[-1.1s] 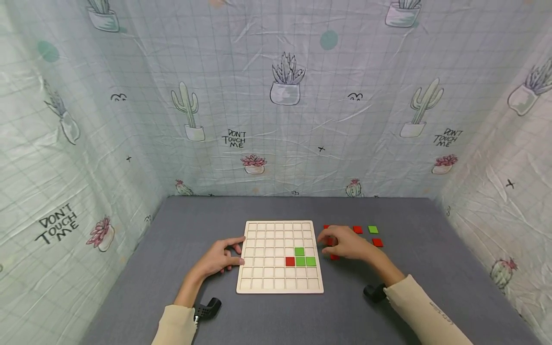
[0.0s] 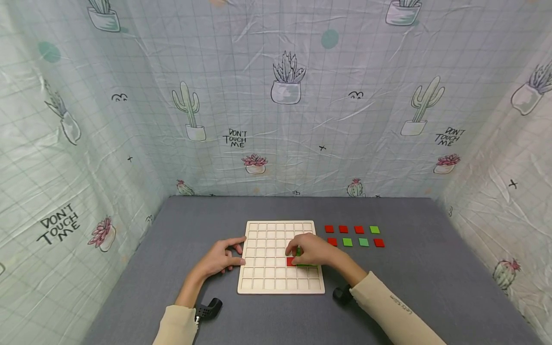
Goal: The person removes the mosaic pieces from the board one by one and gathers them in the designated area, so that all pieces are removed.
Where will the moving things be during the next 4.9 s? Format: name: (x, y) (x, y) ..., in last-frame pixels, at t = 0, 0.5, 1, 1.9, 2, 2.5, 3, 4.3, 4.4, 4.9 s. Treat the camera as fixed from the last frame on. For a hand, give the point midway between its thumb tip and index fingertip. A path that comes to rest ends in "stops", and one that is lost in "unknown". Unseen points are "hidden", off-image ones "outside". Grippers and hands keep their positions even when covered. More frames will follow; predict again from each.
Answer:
red square tile: (291, 262) (291, 261) (291, 261) (291, 262) (291, 262) (291, 262) (293, 258) (340, 247) (343, 247) (351, 252)
right hand: (287, 262) (288, 264) (288, 264) (288, 260) (288, 260) (288, 260) (291, 255) (339, 244) (342, 244) (349, 248)

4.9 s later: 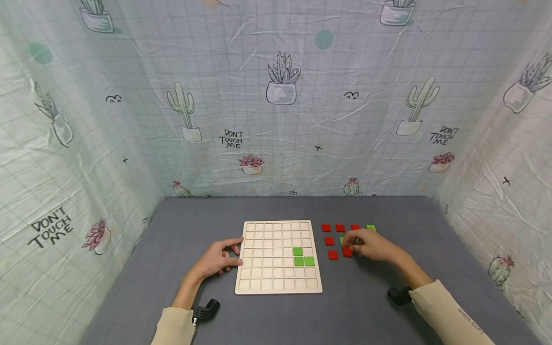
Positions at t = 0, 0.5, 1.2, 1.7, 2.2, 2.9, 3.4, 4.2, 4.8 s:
right hand: (346, 248) (346, 252) (345, 255) (345, 255) (345, 255) (342, 251) (322, 247) (300, 249) (296, 252)

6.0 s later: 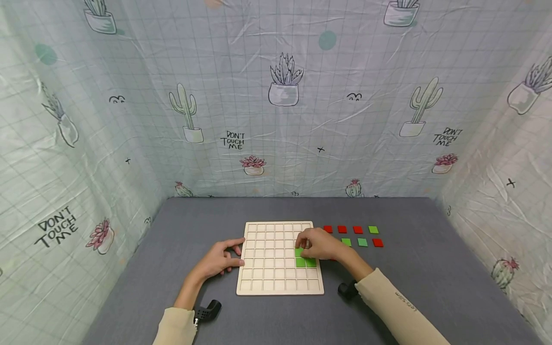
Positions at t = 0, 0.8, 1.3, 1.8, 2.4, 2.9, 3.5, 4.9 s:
green square tile: (299, 252) (301, 252) (300, 252) (304, 250) (336, 244) (362, 248) (367, 254) (366, 254)
right hand: (298, 253) (299, 249) (299, 250) (303, 246) (335, 242) (360, 245) (366, 251) (364, 253)

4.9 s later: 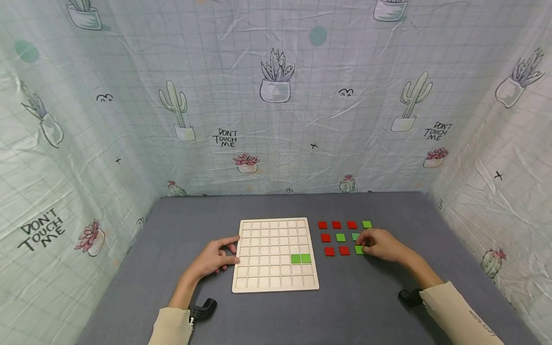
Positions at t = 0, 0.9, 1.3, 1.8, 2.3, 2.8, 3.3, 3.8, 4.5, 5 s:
right hand: (358, 249) (354, 246) (335, 242) (306, 249) (301, 258) (302, 260) (301, 260) (303, 258) (304, 256) (305, 253)

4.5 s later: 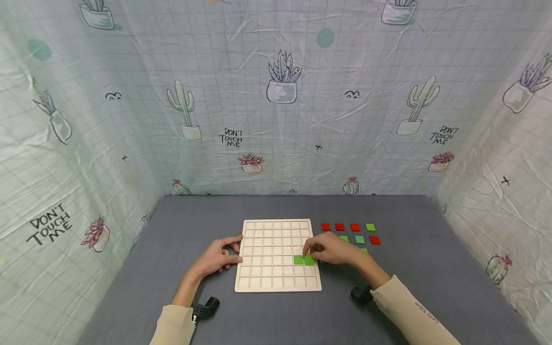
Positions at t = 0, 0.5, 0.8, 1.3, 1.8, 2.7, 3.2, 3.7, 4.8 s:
green square tile: (309, 260) (311, 257) (318, 254) (341, 248) (368, 247) (379, 251) stops
right hand: (307, 257) (308, 255) (316, 252) (339, 245) (365, 243) (376, 251) (376, 251) (374, 252) (367, 247)

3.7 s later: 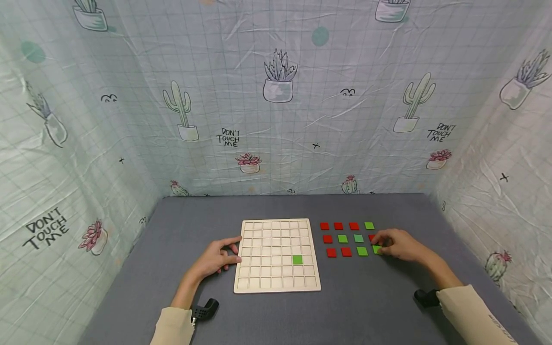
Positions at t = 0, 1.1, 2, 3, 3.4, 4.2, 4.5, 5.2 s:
green square tile: (298, 260) (298, 260) (298, 260) (298, 258) (298, 257) (299, 257) (304, 257) (330, 256)
right hand: (373, 250) (366, 245) (321, 241) (297, 259) (297, 259) (299, 256) (304, 255) (329, 255)

